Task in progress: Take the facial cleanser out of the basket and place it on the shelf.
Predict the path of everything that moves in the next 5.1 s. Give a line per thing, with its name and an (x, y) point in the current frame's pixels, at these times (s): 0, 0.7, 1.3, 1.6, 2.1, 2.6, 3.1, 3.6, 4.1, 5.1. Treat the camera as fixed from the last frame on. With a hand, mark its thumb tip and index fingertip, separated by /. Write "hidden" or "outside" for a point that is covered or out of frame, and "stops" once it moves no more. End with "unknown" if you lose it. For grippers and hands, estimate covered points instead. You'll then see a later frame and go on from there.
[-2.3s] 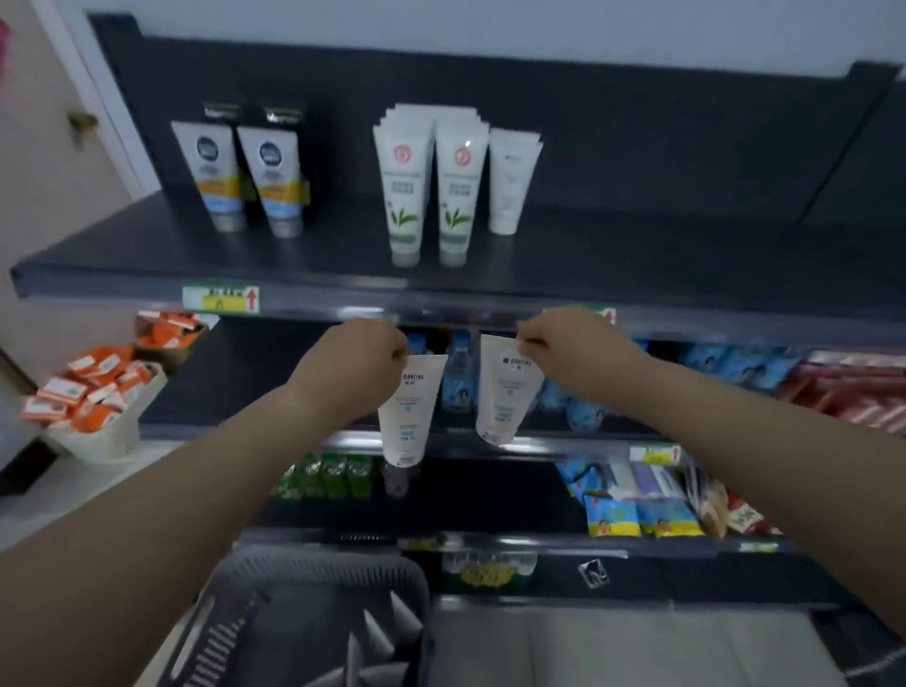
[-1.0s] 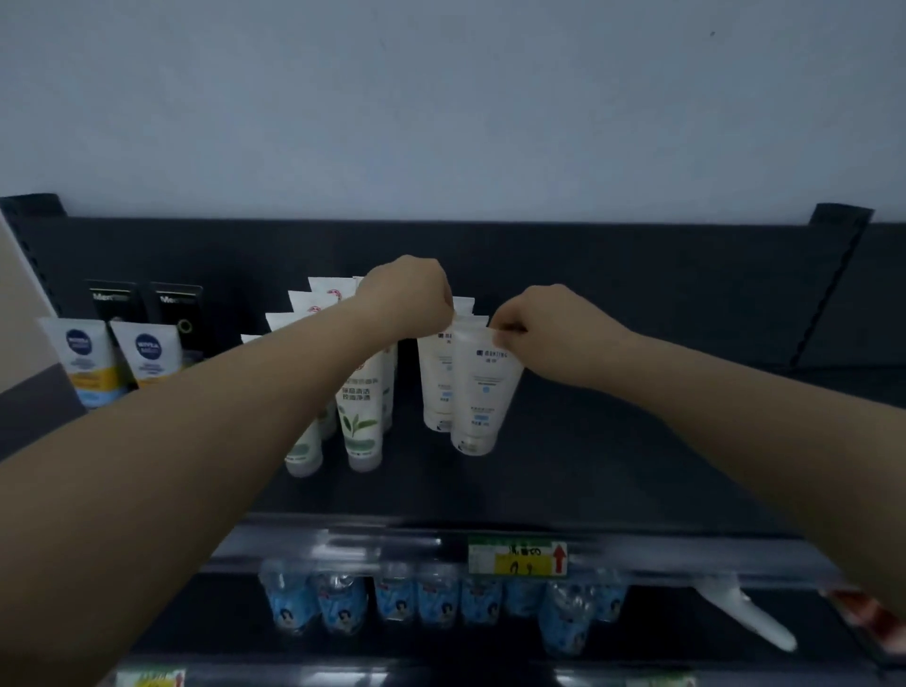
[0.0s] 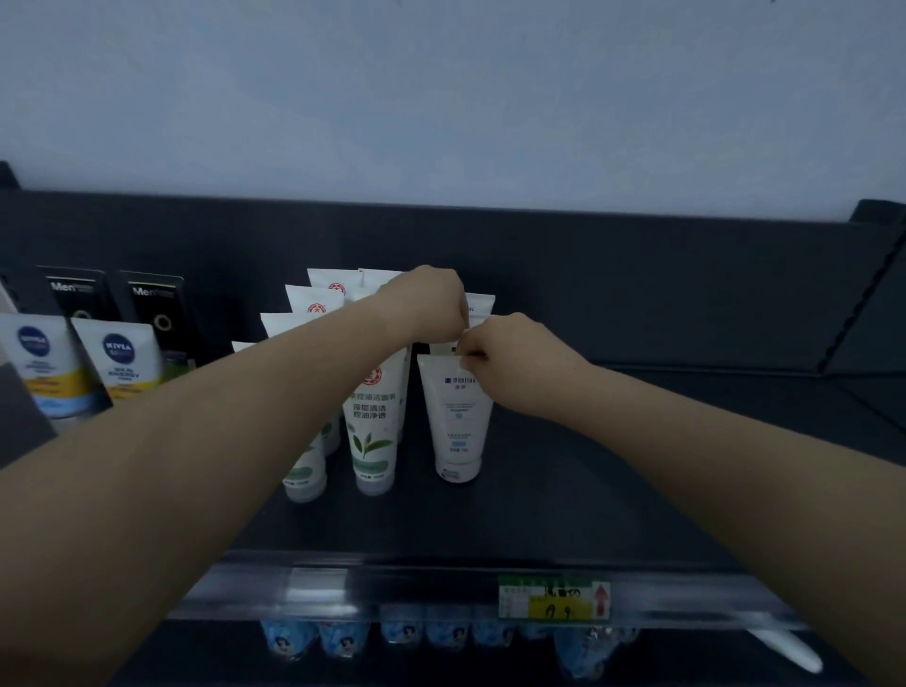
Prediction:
short white cleanser tube with blue logo: (443, 350) (443, 352) (448, 353) (457, 352) (463, 353) stops
left hand: (454, 324)/(455, 328) (457, 330)/(470, 332) (462, 333)/(468, 335) (468, 318)/(473, 307) (491, 334)/(473, 271) (484, 567)/(449, 455) outside outside outside outside
right hand: (467, 350)/(463, 369) (470, 354)/(460, 369) (469, 352)/(467, 377) (489, 343)/(494, 372) (513, 379)/(511, 304) (528, 552)/(520, 445) outside outside outside outside

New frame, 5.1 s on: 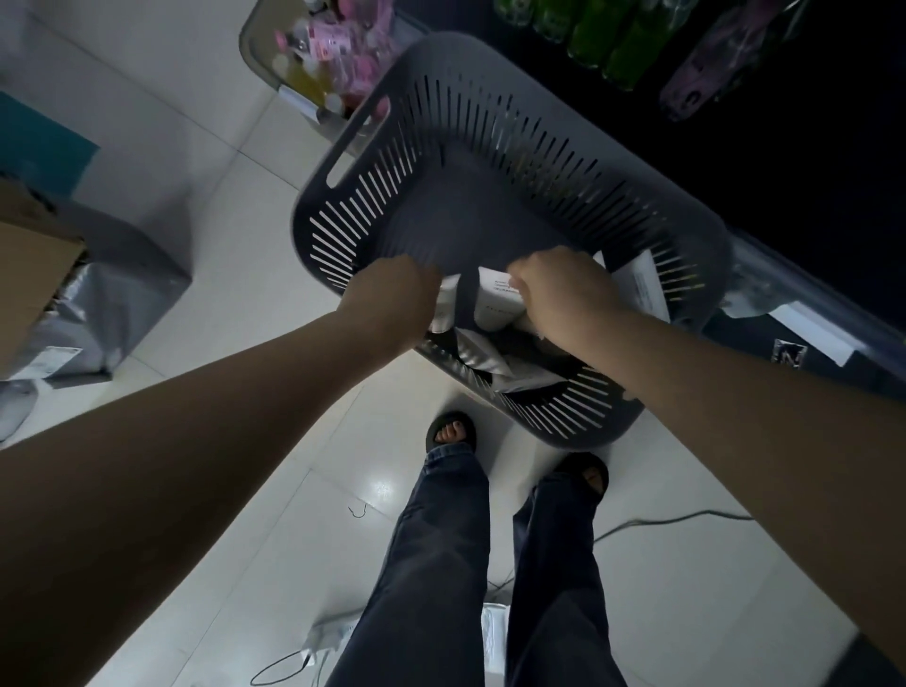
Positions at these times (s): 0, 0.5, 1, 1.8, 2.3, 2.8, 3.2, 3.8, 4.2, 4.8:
white FLORAL cleanser tube: (444, 303) (487, 226) hidden hidden hidden hidden hidden hidden hidden hidden
white FLORAL cleanser tube: (497, 299) (594, 214) hidden hidden hidden hidden hidden hidden hidden hidden
left hand: (405, 300)/(422, 284) (463, 160)/(504, 139) unknown
right hand: (529, 276)/(522, 283) (695, 153)/(677, 177) unknown

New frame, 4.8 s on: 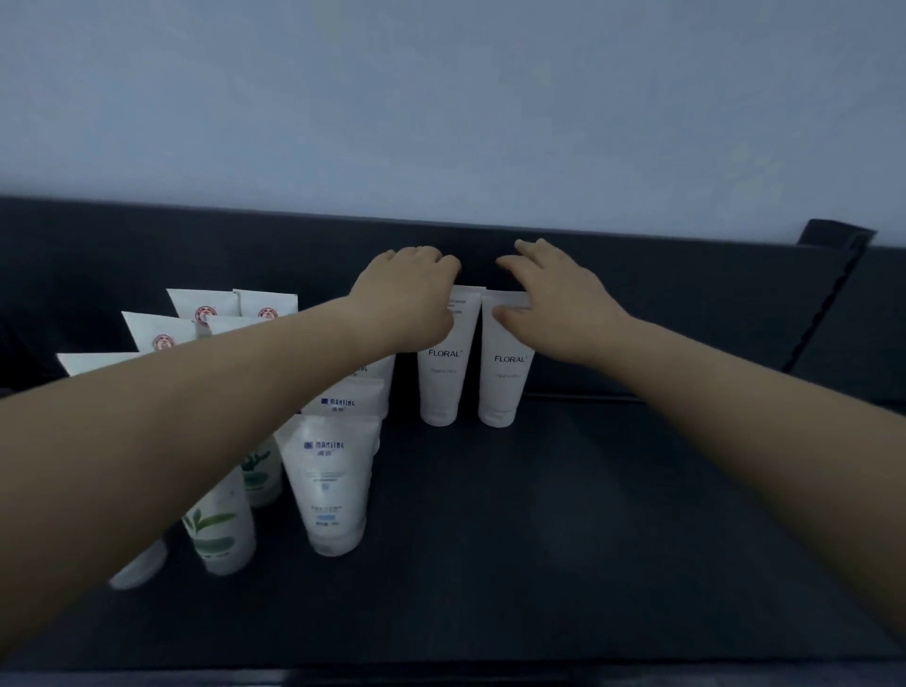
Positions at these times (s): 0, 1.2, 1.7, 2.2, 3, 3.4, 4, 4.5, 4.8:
left hand: (440, 304)/(446, 272) outside/(199, 627) outside outside outside outside outside outside outside
right hand: (495, 301)/(500, 249) outside/(253, 583) outside outside outside outside outside outside outside

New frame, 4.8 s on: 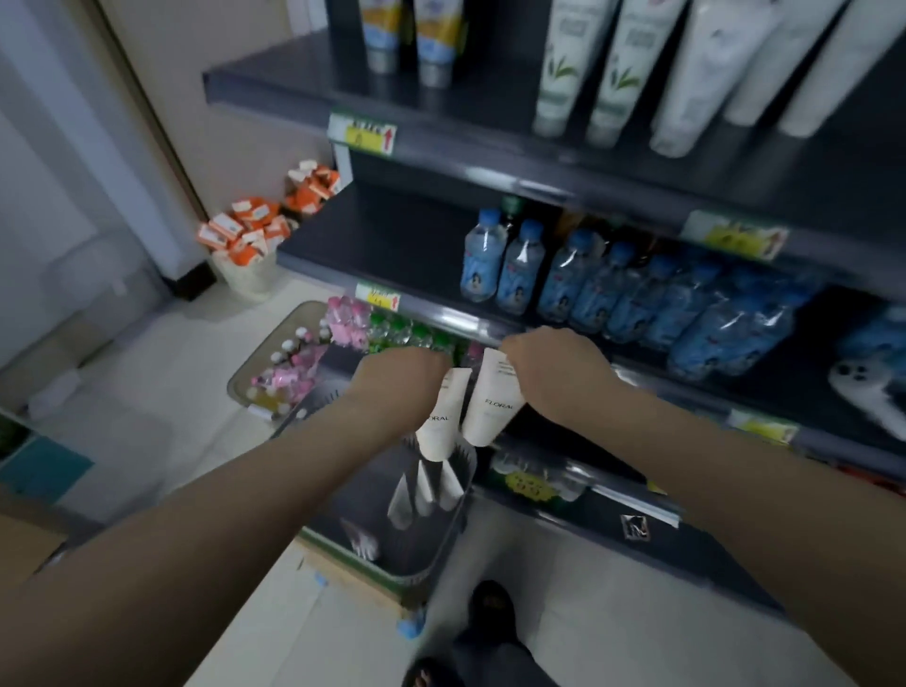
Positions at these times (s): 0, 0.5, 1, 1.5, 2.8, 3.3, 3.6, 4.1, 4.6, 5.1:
white FLORAL cleanser tube: (443, 415) (610, 337) (855, 224) (884, 83) (772, 65) (778, 65) (781, 62) (795, 39) stops
white FLORAL cleanser tube: (494, 399) (696, 338) outside outside (844, 71) (838, 74) (842, 70) (833, 75) stops
left hand: (415, 374)/(435, 374) (604, 257)/(625, 267) outside/(902, 128) outside outside outside outside (836, 7)/outside (771, 111)/(791, 32) (506, 269)/(494, 199)
right hand: (528, 359)/(512, 359) (774, 271)/(738, 271) outside outside outside outside outside outside (794, 101)/(812, 19) (534, 252)/(524, 184)

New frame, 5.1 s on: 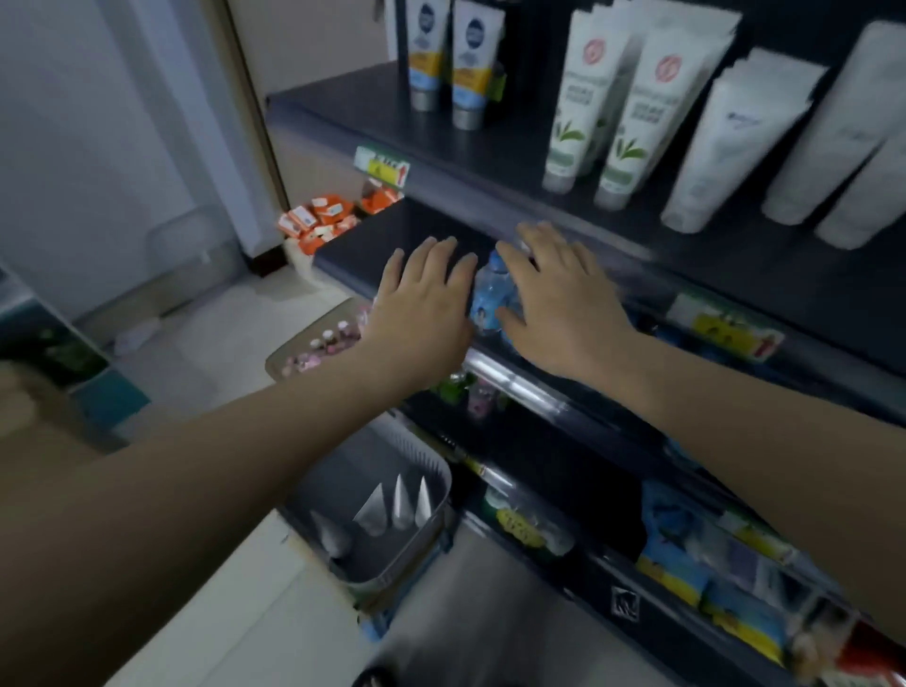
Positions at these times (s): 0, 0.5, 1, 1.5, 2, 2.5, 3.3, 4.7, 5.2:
white FLORAL cleanser tube: (331, 535) (331, 535) (331, 535) (331, 535) (339, 533) (336, 511) (350, 422) (902, 228) (899, 138)
white FLORAL cleanser tube: (372, 511) (372, 511) (372, 511) (372, 511) (365, 510) (364, 491) (398, 413) outside outside
left hand: (469, 316)/(471, 245) (294, 435)/(308, 390) (289, 521)/(302, 495) (319, 527)/(327, 499) (326, 526)/(335, 519) (317, 506)/(334, 492) (335, 384)/(352, 385) outside outside
right hand: (498, 305)/(504, 236) (362, 424)/(361, 382) (371, 478)/(363, 462) (382, 495)/(362, 481) (380, 494)/(367, 501) (377, 473)/(382, 483) (413, 386)/(424, 406) outside outside

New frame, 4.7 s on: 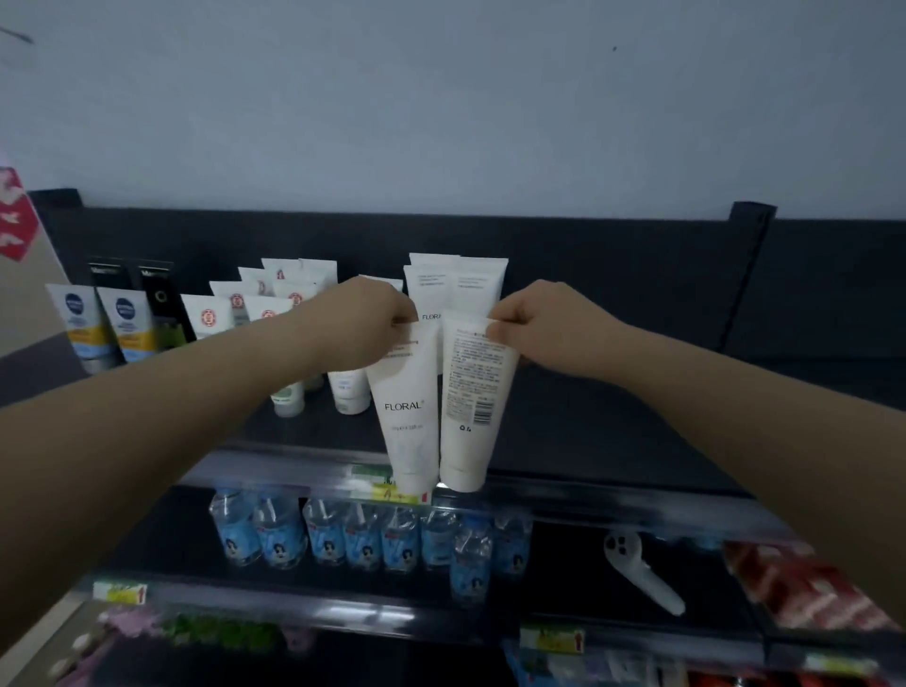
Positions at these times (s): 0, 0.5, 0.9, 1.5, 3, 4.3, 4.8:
white FLORAL cleanser tube: (406, 407) (410, 343) (419, 336) (427, 340) stops
white FLORAL cleanser tube: (476, 401) (478, 336) (474, 332) (474, 334) (462, 330) (461, 347) hidden
left hand: (396, 320)/(401, 335) (410, 266)/(418, 275) (411, 265)/(425, 275) (423, 273)/(435, 276) (423, 278)/(434, 278) (329, 474)/(320, 405) outside/(81, 646)
right hand: (487, 327)/(500, 349) (488, 279)/(486, 299) (489, 280)/(497, 299) (493, 280)/(490, 294) (482, 281)/(492, 289) (349, 467)/(343, 397) outside/(116, 613)

